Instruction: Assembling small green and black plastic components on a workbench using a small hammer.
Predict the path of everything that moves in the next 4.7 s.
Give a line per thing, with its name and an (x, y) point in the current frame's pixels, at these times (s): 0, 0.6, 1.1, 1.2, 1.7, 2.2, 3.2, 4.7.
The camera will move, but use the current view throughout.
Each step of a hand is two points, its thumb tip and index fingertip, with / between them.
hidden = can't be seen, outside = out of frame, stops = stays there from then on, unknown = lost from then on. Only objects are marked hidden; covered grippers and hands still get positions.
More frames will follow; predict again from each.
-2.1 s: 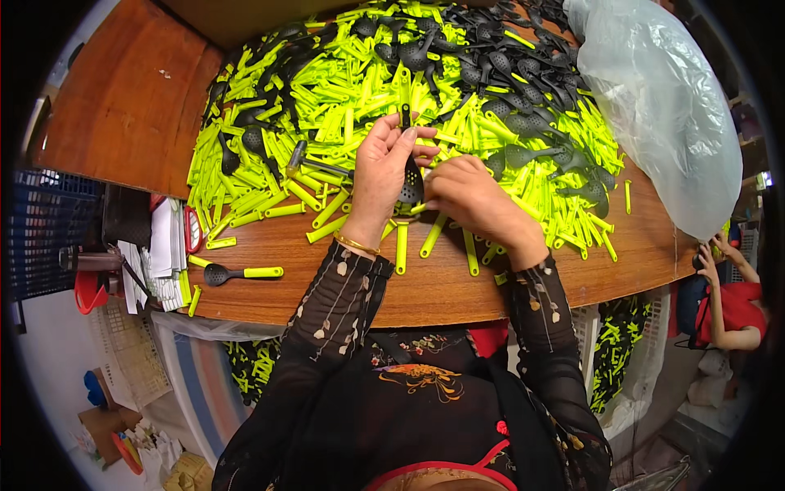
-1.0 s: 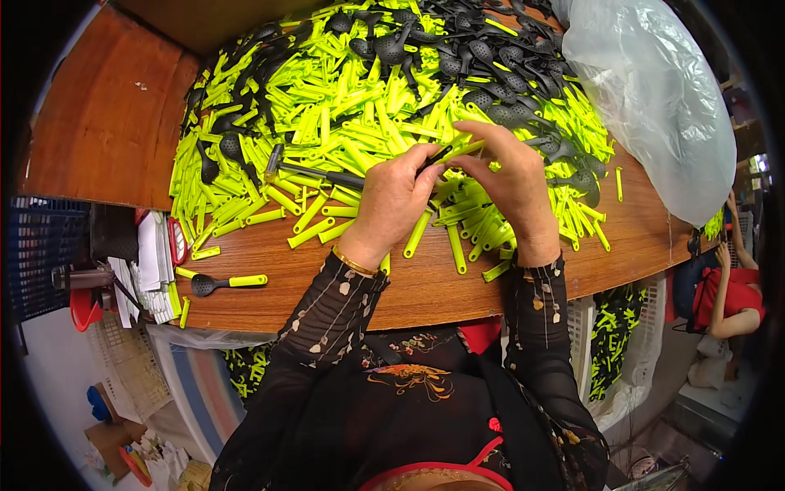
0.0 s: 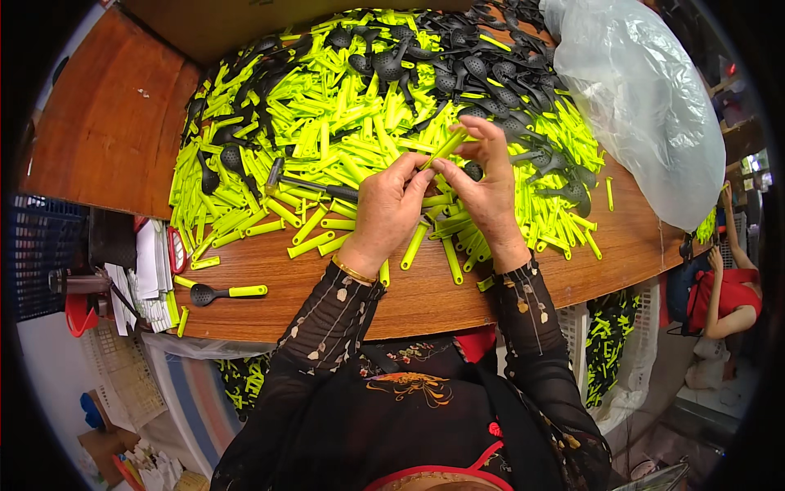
black slotted spoon head: (413, 179) (415, 181) (421, 184) (422, 184) hidden hidden (208, 288) (208, 288)
green plastic handle: (444, 149) (451, 149) (466, 155) (465, 153) (308, 157) (273, 181) (206, 236) (206, 236)
black spoon with green handle: (228, 293) (228, 293) (228, 293) (228, 293) (228, 293) (243, 271) (233, 273) (233, 273)
black slotted spoon head: hidden hidden hidden hidden (500, 135) (492, 131) (392, 153) (434, 171)
left hand: (431, 171)/(434, 163) (436, 173)/(439, 163) (437, 177)/(440, 161) (436, 177)/(439, 163) (293, 192)/(297, 177) (228, 217)/(216, 190) (389, 153)/(385, 150) (432, 184)/(440, 161)
right hand: (437, 162)/(459, 120) (440, 159)/(439, 146) (445, 156)/(443, 153) (443, 158)/(441, 154) (516, 139)/(510, 122) (503, 150)/(503, 137) (463, 151)/(461, 132) (463, 153)/(456, 141)

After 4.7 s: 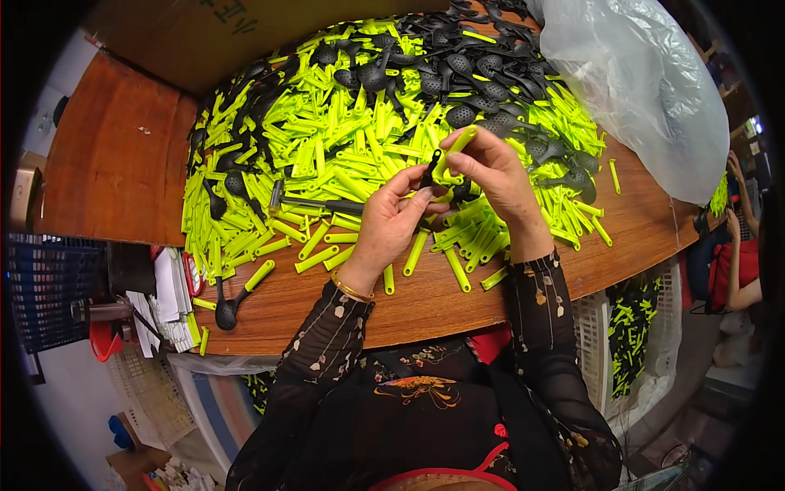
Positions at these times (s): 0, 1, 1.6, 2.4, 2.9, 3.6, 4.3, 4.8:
black slotted spoon head: (428, 176) (429, 187) (425, 189) (398, 211) (388, 201) (372, 192) (394, 202) (412, 219)
green plastic handle: hidden hidden hidden hidden hidden hidden (446, 149) (462, 133)
left hand: (427, 188)/(433, 164) (430, 193)/(438, 171) (431, 196)/(438, 171) (387, 166)/(395, 154) (370, 159)/(377, 150) (345, 156)/(349, 141) (383, 161)/(390, 148) (407, 172)/(417, 162)
right hand: (452, 154)/(444, 143) (449, 160)/(442, 146) (443, 160)/(438, 143) (439, 156)/(435, 129) (469, 142)/(461, 134) (457, 159)/(452, 155) (459, 155)/(463, 145) (456, 150)/(461, 110)

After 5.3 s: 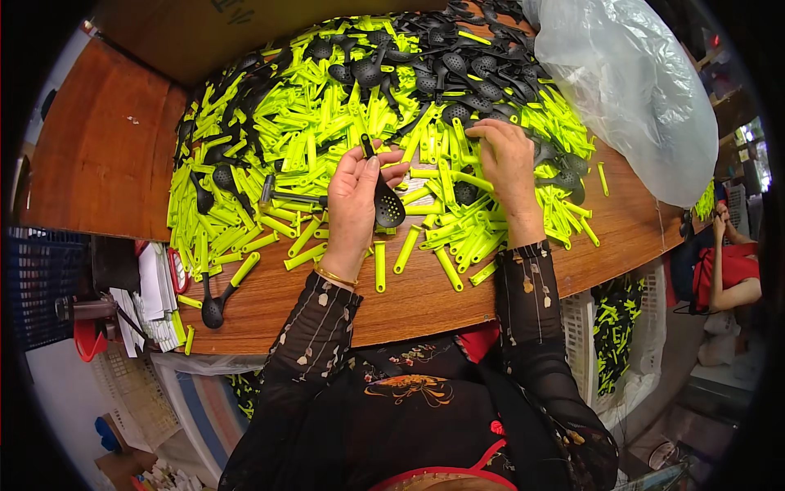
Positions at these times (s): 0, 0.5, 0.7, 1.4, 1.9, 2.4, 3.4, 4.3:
black slotted spoon head: (385, 199) (371, 190) (335, 177) (319, 177) (333, 183) (334, 183) (329, 163) (331, 157)
green plastic handle: hidden hidden hidden hidden hidden (350, 86) (332, 132) (344, 119)
left hand: (371, 157)/(379, 144) (354, 148)/(360, 135) (307, 144)/(310, 130) (303, 151)/(306, 137) (321, 149)/(327, 136) (322, 146)/(328, 134) (349, 149)/(356, 136) (347, 148)/(355, 145)
right hand: (482, 141)/(475, 130) (470, 147)/(464, 137) (464, 148)/(460, 139) (301, 99)/(307, 67) (329, 96)/(327, 75) (359, 97)/(361, 87) (348, 132)/(347, 125) (343, 129)/(330, 89)

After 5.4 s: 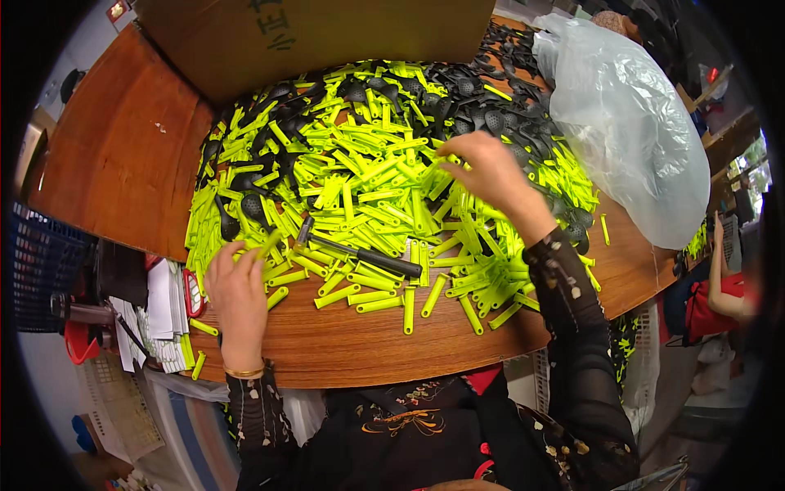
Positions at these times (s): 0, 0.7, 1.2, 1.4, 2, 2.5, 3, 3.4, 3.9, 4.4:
green plastic handle: (266, 245) (255, 235) stops
black slotted spoon head: hidden (445, 190) (361, 199) (360, 200) (365, 197) (326, 199) (340, 187) (364, 188) (368, 189) (389, 193)
green plastic handle: hidden hidden hidden hidden hidden hidden (427, 203) (427, 209) (411, 208) (443, 219)
left hand: (266, 263)/(262, 247) (411, 198)/(425, 191) (373, 186)/(384, 180) (380, 189)/(389, 181) (386, 189)/(396, 180) (346, 181)/(357, 173) (364, 183)/(376, 175) (376, 189)/(389, 188) (383, 192)/(397, 194) (390, 192)/(414, 203)
right hand: (439, 170)/(438, 155) (461, 171)/(463, 168) (448, 192)/(437, 184) (435, 187)/(424, 177) (435, 180)/(429, 172) (392, 156)/(389, 147) (433, 198)/(428, 191) (433, 212)/(419, 207) (437, 222)/(413, 216) (433, 212)/(424, 208)

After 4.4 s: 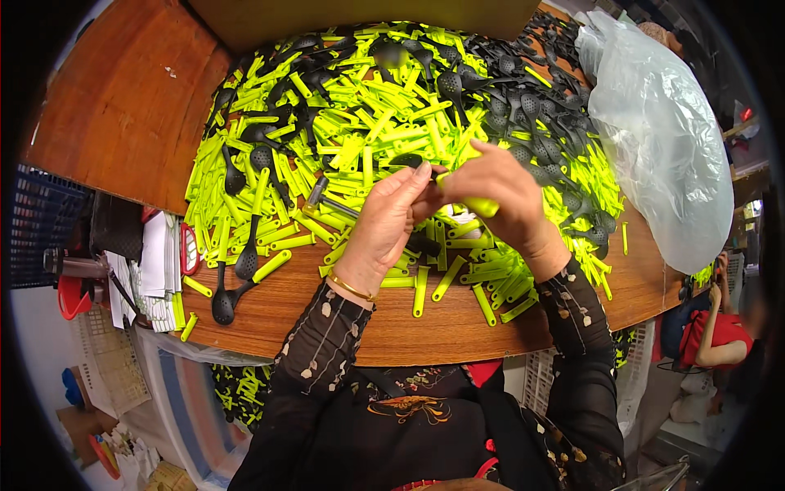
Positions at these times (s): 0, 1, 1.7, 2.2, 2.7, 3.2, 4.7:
black slotted spoon head: (413, 162) (457, 184) (453, 187) (453, 198) (390, 223) (408, 230) (408, 195)
green plastic handle: (471, 199) (497, 160) (487, 161) (483, 161) hidden hidden hidden
left hand: (416, 162)/(440, 177) (462, 195)/(455, 192) (452, 191)/(454, 170) (462, 204)/(463, 190) (389, 166)/(401, 163) (414, 180)/(421, 167) (424, 189)/(422, 184)
right hand: (461, 190)/(453, 184) (491, 158)/(477, 154) (486, 160)/(468, 165) (460, 183)/(464, 168) (413, 140)/(415, 130) (431, 155)/(425, 147) (432, 172)/(434, 157)

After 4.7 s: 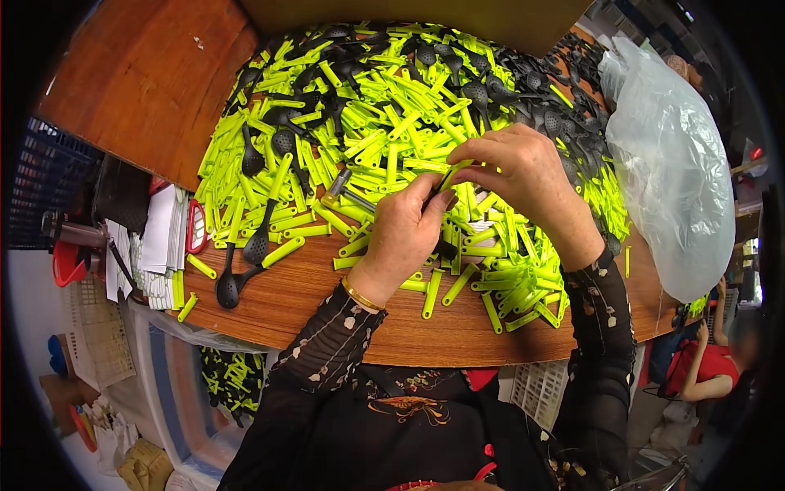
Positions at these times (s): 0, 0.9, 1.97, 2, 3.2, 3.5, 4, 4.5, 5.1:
small hammer with black grip: (369, 207) (369, 207) (369, 207) (369, 207) (379, 218) (378, 218) (374, 221) (344, 302) (373, 281)
black slotted spoon head: (432, 196) (434, 194) (470, 222) (469, 221) (299, 317) (298, 304) (297, 289) stops
green plastic handle: (450, 176) (464, 164) (507, 197) (506, 198) (337, 302) (334, 284) (329, 272) stops
left hand: (448, 192)/(446, 187) (453, 189)/(455, 179) (474, 228)/(481, 217) (472, 226)/(479, 215) (304, 315)/(306, 307) (303, 302)/(308, 289) (302, 292)/(300, 283) (303, 293)/(300, 282) (303, 292)/(295, 277)
right hand: (460, 176)/(464, 162) (454, 172)/(451, 162) (492, 211)/(489, 192) (489, 212)/(486, 193) (430, 238)/(421, 208) (425, 234)/(424, 214) (435, 248)/(422, 218) (427, 302)/(393, 284) (447, 293)/(423, 268)

